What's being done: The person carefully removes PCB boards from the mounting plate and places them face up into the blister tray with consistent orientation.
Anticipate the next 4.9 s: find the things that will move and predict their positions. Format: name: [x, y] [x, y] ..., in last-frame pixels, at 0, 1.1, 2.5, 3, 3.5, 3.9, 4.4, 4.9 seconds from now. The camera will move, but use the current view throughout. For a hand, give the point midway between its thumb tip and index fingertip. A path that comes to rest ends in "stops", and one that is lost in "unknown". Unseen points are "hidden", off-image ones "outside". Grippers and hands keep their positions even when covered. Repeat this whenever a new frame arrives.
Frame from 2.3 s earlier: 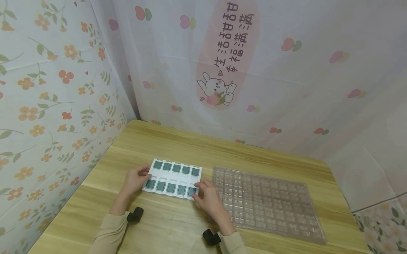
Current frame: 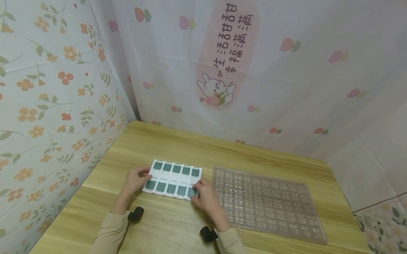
small green square PCB: [192, 192] [194, 189] [205, 184] [213, 180] [218, 175] [219, 172] stops
right hand: [194, 194] [197, 191] [208, 186] [215, 182] [220, 177] [223, 174] stops

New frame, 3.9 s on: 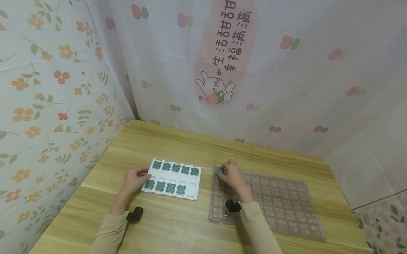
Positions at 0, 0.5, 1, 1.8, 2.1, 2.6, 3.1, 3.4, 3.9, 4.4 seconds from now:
right hand: [222, 173] [222, 171] [222, 172] [221, 172] [221, 172] [221, 172] [220, 172] [218, 172] [216, 173] [212, 174]

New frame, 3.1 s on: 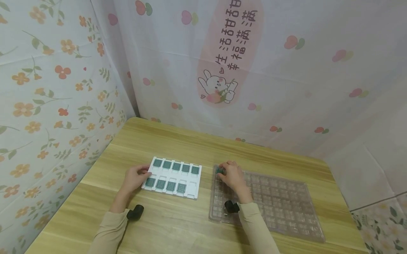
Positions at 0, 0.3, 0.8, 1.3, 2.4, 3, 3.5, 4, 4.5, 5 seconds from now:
right hand: [221, 172] [219, 171] [216, 173] [212, 174] [203, 178] [197, 183] [190, 186] [185, 189] stops

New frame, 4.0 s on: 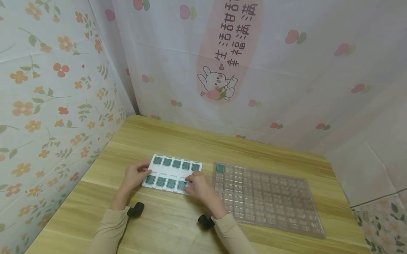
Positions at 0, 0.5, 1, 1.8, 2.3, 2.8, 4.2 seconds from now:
small green square PCB: [182, 185] [182, 185] [182, 185] [182, 184] [184, 182] [192, 179] [210, 174]
right hand: [186, 186] [185, 187] [185, 187] [185, 186] [187, 184] [194, 180] [212, 177]

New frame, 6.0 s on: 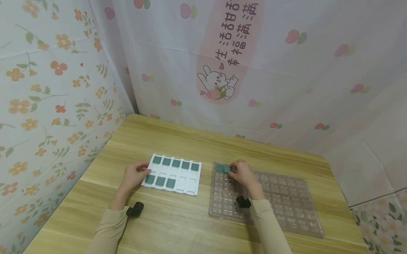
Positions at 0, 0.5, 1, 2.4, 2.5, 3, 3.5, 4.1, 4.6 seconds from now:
right hand: [232, 171] [232, 171] [232, 171] [230, 171] [230, 171] [226, 170] [219, 170] [211, 171] [205, 173]

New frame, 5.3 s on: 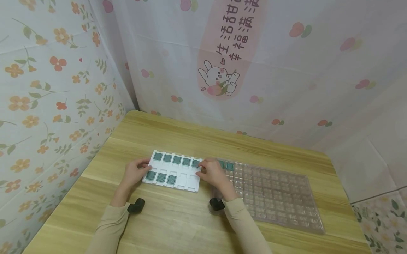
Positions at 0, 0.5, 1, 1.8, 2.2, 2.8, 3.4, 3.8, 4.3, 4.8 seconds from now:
small green square PCB: [172, 179] [172, 179] [172, 179] [172, 179] [172, 179] [172, 179] [172, 178] [176, 175] [181, 174] [191, 171]
right hand: [199, 170] [192, 173] [183, 176] [175, 179] [175, 180] [175, 181] [175, 179] [179, 176] [184, 175] [194, 173]

